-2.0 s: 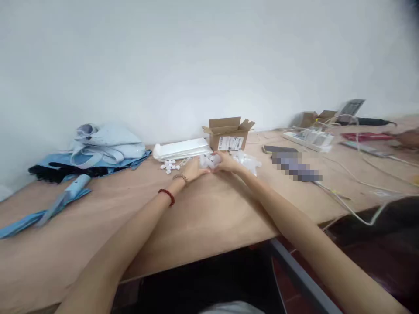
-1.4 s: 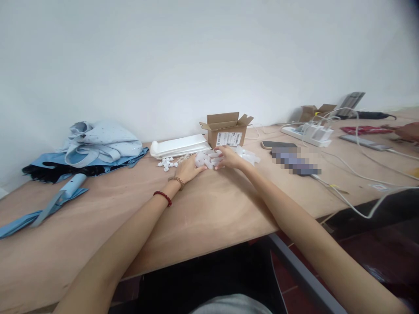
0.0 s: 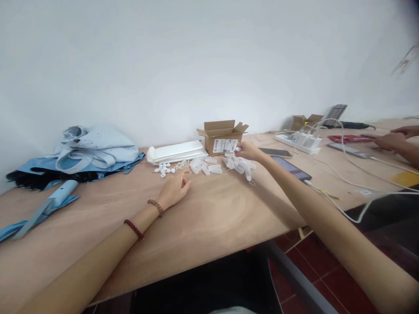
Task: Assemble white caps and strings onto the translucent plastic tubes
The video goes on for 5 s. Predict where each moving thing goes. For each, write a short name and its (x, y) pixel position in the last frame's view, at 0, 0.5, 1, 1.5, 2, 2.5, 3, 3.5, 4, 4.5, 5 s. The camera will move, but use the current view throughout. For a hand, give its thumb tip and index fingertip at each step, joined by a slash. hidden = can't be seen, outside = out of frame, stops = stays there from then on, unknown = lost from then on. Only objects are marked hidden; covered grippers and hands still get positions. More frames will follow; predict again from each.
bunch of translucent plastic tubes: (238, 150) (248, 164) (252, 155) (243, 159) (242, 155) (232, 149) (190, 179) (191, 182) (190, 184) (191, 180) (188, 182)
left hand: (189, 182)/(190, 172) (189, 184)/(191, 174) (189, 185)/(191, 175) (189, 185)/(191, 175) (190, 185)/(191, 176) (193, 182)/(193, 174) (186, 186)/(192, 181) (183, 187)/(186, 187) (185, 180)/(183, 191) (187, 184)/(183, 196) (179, 179)/(177, 187)
right hand: (238, 155)/(237, 154) (254, 172)/(245, 173) (250, 162)/(255, 161) (245, 168)/(248, 165) (243, 162)/(246, 158) (229, 159)/(230, 155) (185, 194)/(185, 179) (190, 187)/(187, 181) (192, 190)/(188, 182) (192, 186)/(191, 176) (190, 188)/(188, 176)

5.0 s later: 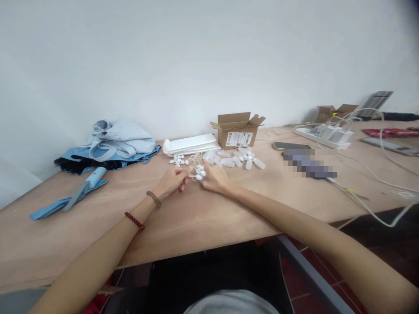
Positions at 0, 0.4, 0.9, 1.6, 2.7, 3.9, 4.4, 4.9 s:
left hand: (193, 169)/(190, 177) (186, 160)/(186, 169) (187, 163)/(185, 171) (190, 164)/(189, 169) (199, 175)/(200, 172) (197, 173)/(193, 184) (201, 178)/(195, 183) (196, 174)/(195, 173)
right hand: (202, 178)/(201, 166) (203, 178)/(201, 166) (205, 178)/(197, 168) (209, 175)/(202, 168) (208, 179)/(203, 171) (202, 184)/(201, 173) (202, 185)/(200, 173) (204, 186)/(197, 175)

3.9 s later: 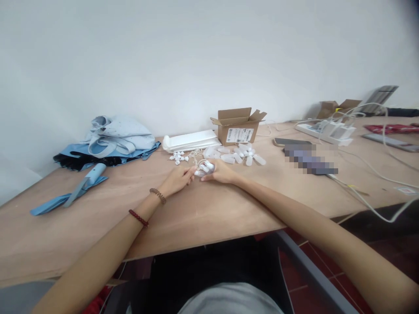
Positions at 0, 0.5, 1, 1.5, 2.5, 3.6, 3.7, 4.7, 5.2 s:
left hand: (197, 170)/(193, 181) (201, 175)/(195, 180) (195, 171)/(195, 170) (196, 170)/(197, 174) (198, 169)/(196, 175) (192, 164)/(191, 165) (200, 172)/(200, 167) (199, 173)/(195, 176) (200, 169)/(192, 178)
right hand: (202, 180)/(201, 170) (202, 181)/(200, 170) (204, 183)/(197, 172) (203, 183)/(203, 180) (202, 184)/(200, 174) (200, 182)/(200, 164) (200, 182)/(199, 163) (202, 178)/(202, 173) (203, 178)/(203, 172)

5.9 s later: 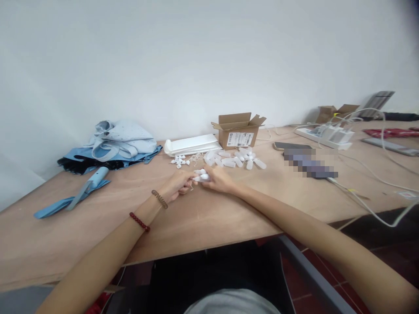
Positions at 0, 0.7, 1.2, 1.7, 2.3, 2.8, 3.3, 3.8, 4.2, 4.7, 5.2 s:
handful of white caps: hidden hidden (192, 182) (177, 173) (191, 174) (194, 173) (191, 172) (185, 171) hidden hidden hidden
thin white strings: hidden hidden hidden (192, 179) (197, 186) (198, 184) (199, 179) (194, 182) (195, 182) (196, 183) (196, 171)
left hand: (200, 173)/(196, 183) (201, 175)/(195, 183) (199, 174)/(193, 184) (186, 163)/(185, 169) (200, 173)/(201, 172) (200, 174)/(203, 170) (198, 171)/(197, 173) (199, 172)/(194, 176) (199, 170)/(194, 179) (200, 171)/(194, 181) (192, 162)/(188, 173)
right hand: (203, 183)/(203, 175) (203, 183)/(203, 175) (203, 183)/(201, 174) (206, 181)/(202, 169) (205, 182)/(199, 168) (204, 183)/(200, 169) (205, 181)/(204, 174) (205, 180)/(202, 173) (205, 180)/(202, 173) (205, 181)/(202, 173) (209, 174)/(209, 167)

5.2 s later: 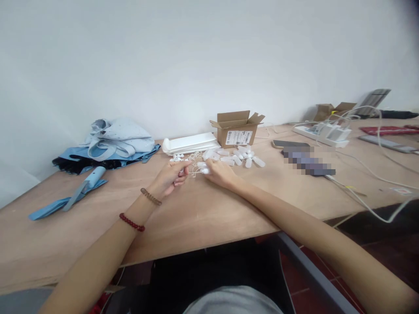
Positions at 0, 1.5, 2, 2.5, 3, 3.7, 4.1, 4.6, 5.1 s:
bunch of translucent plastic tubes: (204, 168) (203, 165) (210, 160) (210, 158) (211, 156) (212, 156) (211, 156) (211, 157) (211, 160)
handful of white caps: hidden (194, 186) (193, 181) (229, 205) hidden hidden hidden (179, 158) (179, 158)
white cap: hidden (201, 187) (216, 206) hidden hidden hidden hidden hidden hidden
thin white strings: (194, 170) hidden (201, 167) (203, 168) (202, 165) (204, 165) (204, 165) (203, 167) (203, 170)
left hand: (191, 161)/(186, 172) (208, 172)/(201, 179) (201, 169)/(200, 177) (233, 208)/(225, 207) (184, 151)/(180, 158) (187, 156)/(184, 156) (186, 155)/(186, 156) (208, 166)/(207, 145) (201, 172)/(202, 176)
right hand: (208, 172)/(207, 166) (208, 172)/(206, 165) (215, 163)/(213, 160) (216, 163)/(215, 158) (215, 162)/(216, 157) (214, 162)/(216, 156) (214, 162)/(216, 156) (215, 164)/(215, 156) (214, 163)/(207, 160)

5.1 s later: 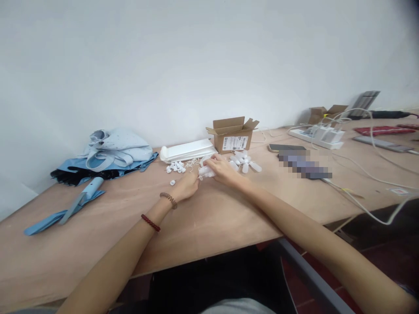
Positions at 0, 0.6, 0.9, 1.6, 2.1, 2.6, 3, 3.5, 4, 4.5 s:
bunch of translucent plastic tubes: (208, 167) (208, 164) (211, 161) (214, 160) (213, 162) (212, 161) (214, 159) (231, 147) (223, 156) (221, 161)
thin white strings: (200, 177) (202, 176) (188, 167) hidden hidden hidden hidden hidden hidden hidden
left hand: (198, 179)/(199, 183) (203, 179)/(193, 186) (186, 164)/(184, 170) (189, 162)/(192, 157) (208, 158)/(205, 164) (208, 153)/(201, 157) (195, 151)/(193, 158) (200, 171)/(196, 173) (195, 164)/(196, 163) (211, 169)/(207, 173)
right hand: (211, 170)/(203, 167) (215, 167)/(208, 161) (215, 163)/(214, 154) (221, 163)/(217, 155) (217, 164)/(215, 160) (218, 164)/(216, 159) (221, 162)/(219, 157) (231, 154)/(233, 150) (228, 159)/(228, 154) (220, 161)/(224, 149)

